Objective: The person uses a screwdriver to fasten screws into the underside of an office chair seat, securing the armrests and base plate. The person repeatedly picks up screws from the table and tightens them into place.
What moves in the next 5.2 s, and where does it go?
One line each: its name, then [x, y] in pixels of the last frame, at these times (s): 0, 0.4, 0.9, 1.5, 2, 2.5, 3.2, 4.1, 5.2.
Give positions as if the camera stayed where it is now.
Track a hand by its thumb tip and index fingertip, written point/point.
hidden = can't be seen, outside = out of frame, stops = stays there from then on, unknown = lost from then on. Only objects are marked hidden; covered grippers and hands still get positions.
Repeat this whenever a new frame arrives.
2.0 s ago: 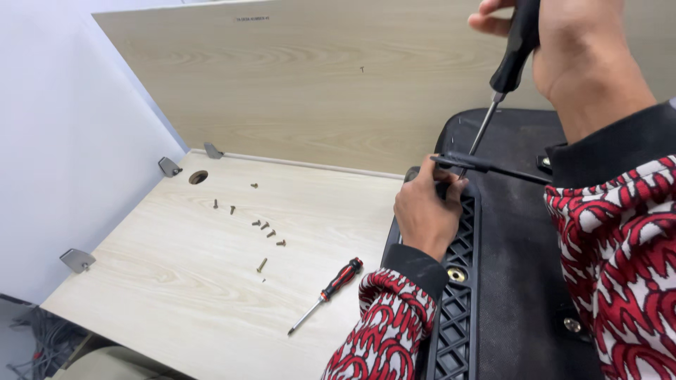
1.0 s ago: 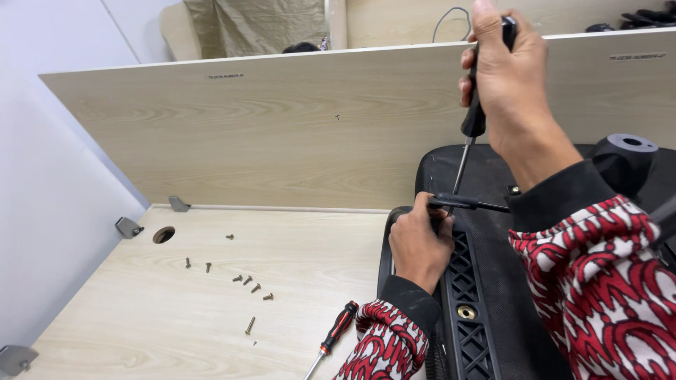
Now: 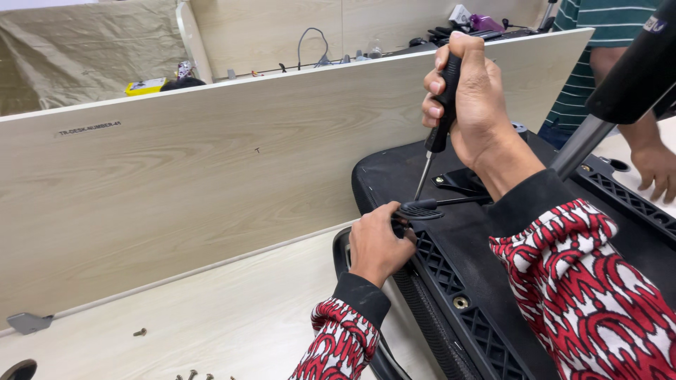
black-handled flathead screwdriver with long shaft: [437, 135] [430, 138] [448, 128] [476, 140] [463, 146] [440, 148] [430, 144] [445, 134] [435, 131]
left hand: [409, 230]/[405, 212] [405, 225]/[402, 215] [390, 229]/[398, 210] [382, 228]/[389, 215] [399, 223]/[398, 215] [399, 224]/[397, 220] [401, 224]/[397, 223] [416, 226]/[398, 223] [408, 225]/[398, 220]
right hand: [464, 31]/[444, 69] [455, 37]/[437, 74] [501, 26]/[468, 74] [560, 52]/[510, 86] [529, 45]/[490, 80] [483, 47]/[449, 87] [464, 47]/[433, 80] [490, 46]/[460, 60] [469, 39]/[451, 66]

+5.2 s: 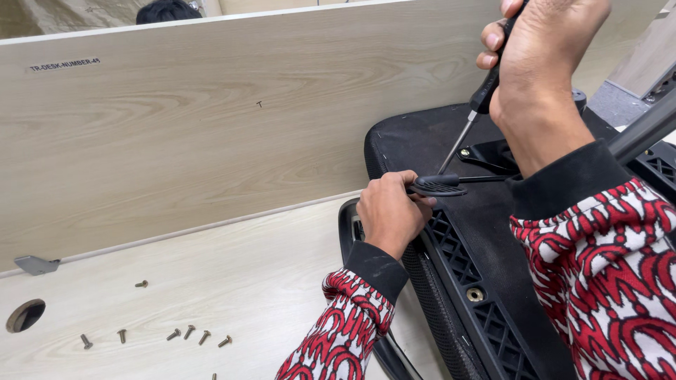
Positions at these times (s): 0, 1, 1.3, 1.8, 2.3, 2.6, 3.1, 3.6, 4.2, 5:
black-handled flathead screwdriver with long shaft: [485, 95] [484, 84] [504, 97] [512, 96] [490, 94] [494, 94] [504, 94] [494, 94] [525, 103] [523, 106]
left hand: [432, 202]/[422, 195] [439, 199]/[424, 189] [438, 211]/[418, 189] [427, 214]/[417, 204] [414, 206]/[425, 199] [415, 206]/[424, 198] [425, 203]/[417, 200] [409, 195]/[418, 195] [426, 199]/[418, 193] [431, 193]/[426, 186]
right hand: outside/[522, 9] outside [518, 19]/outside [536, 28]/outside [508, 21]/outside [503, 19]/outside [523, 24]/outside [519, 23]/outside [543, 26]/outside [511, 53]/outside

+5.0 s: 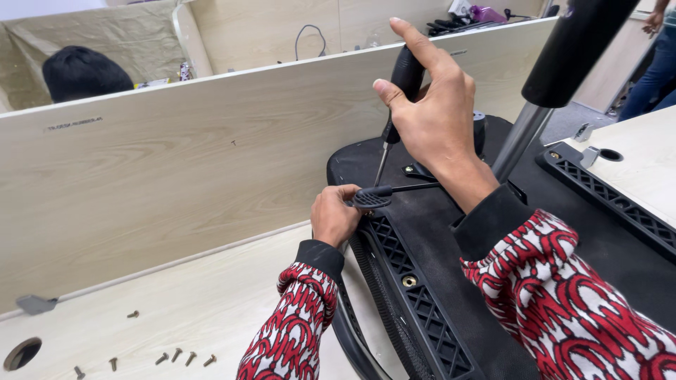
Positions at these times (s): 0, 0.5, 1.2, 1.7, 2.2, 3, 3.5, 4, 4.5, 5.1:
black-handled flathead screwdriver with long shaft: [394, 125] [383, 121] [375, 119] [380, 121] [377, 110] [383, 116] [369, 119] [385, 118] [361, 198] outside
left hand: [368, 199]/[364, 195] [363, 202]/[360, 199] [361, 203]/[360, 201] [360, 204]/[362, 202] [360, 202]/[361, 199] [361, 203]/[362, 197] [359, 203]/[362, 202] [362, 211]/[355, 201] [291, 268]/[314, 258] outside
right hand: [379, 90]/[398, 29] [361, 85]/[386, 30] [361, 95]/[361, 32] [364, 94]/[378, 35] [358, 87]/[370, 28] [366, 90]/[381, 31] [358, 98]/[354, 39] [371, 91]/[389, 37] [342, 202]/[394, 184] outside

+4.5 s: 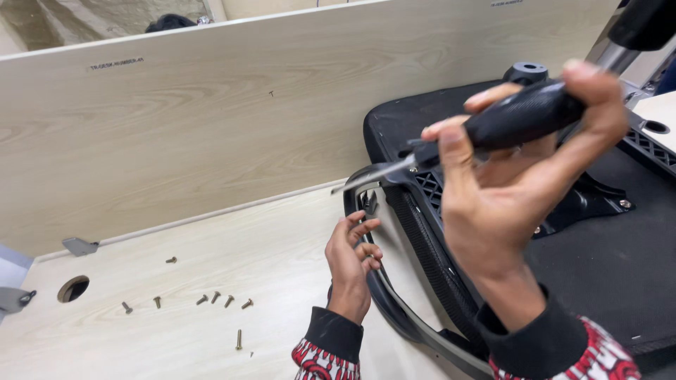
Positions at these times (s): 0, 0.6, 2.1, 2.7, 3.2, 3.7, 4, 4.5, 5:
black-handled flathead screwdriver with long shaft: [459, 139] [315, 379] [275, 324] stops
black-handled screwdriver with shorter shaft: hidden hidden [449, 328] [515, 365] outside outside [511, 120] [469, 125] [467, 123]
left hand: [344, 223]/[365, 216] [326, 345]/[311, 337] [384, 324]/[387, 320] [482, 310]/[484, 300] [393, 267]/[395, 248] [421, 184]/[402, 163] [420, 184]/[406, 166] [419, 181]/[412, 170] [418, 180]/[417, 168]
right hand: [441, 142]/[526, 112] outside outside/[522, 373] outside/[549, 378] outside outside [546, 94]/[598, 65] [479, 101]/[515, 74] [470, 95]/[509, 63]

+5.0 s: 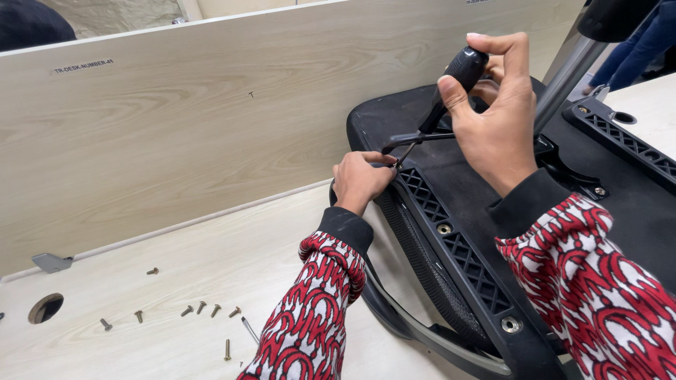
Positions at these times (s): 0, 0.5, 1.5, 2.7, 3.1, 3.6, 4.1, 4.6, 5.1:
black-handled screwdriver with shorter shaft: [437, 112] [439, 105] [431, 90] [432, 91] [423, 89] [405, 88] [418, 88] [427, 97] [427, 90]
left hand: [395, 173]/[393, 161] [394, 170]/[389, 149] [408, 181]/[390, 138] [389, 178]/[387, 139] [392, 177]/[383, 141] [401, 188]/[386, 152] stops
right hand: [437, 83]/[473, 47] [454, 73]/[483, 29] [467, 5]/[448, 18] [465, 13]/[445, 25] [447, 0]/[428, 27] [409, 7]/[402, 34] outside/[420, 20] [451, 14]/[450, 43] [449, 7]/[445, 35]

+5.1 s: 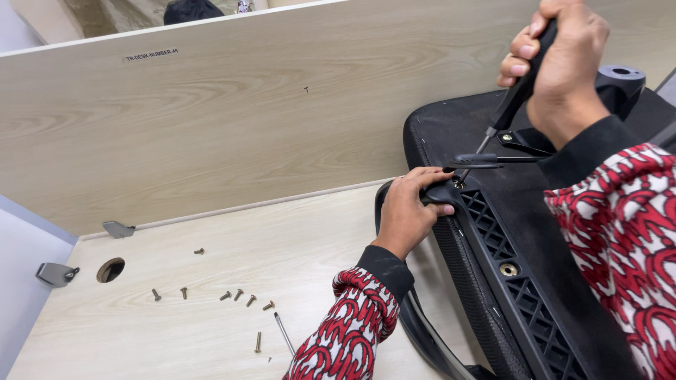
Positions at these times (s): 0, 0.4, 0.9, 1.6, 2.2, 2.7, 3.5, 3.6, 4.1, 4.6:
black-handled screwdriver with shorter shaft: [508, 104] [517, 107] [501, 103] [505, 103] [501, 104] [498, 98] [491, 99] [498, 97] [490, 101] [493, 107]
left hand: [453, 212]/[451, 173] [453, 211]/[450, 175] [453, 211]/[449, 181] [455, 208]/[449, 183] [454, 207]/[448, 184] [468, 194]/[440, 215] [478, 195]/[460, 212] [477, 193]/[460, 210] [472, 190]/[456, 208] [444, 174]/[459, 189]
right hand: [556, 6]/[545, 40] [563, 7]/[560, 22] [503, 50]/[516, 32] [514, 30]/[521, 28] [531, 6]/[519, 43] outside/[514, 18] outside/[508, 24] outside/[502, 18] [512, 4]/[497, 47] [519, 16]/[498, 31]

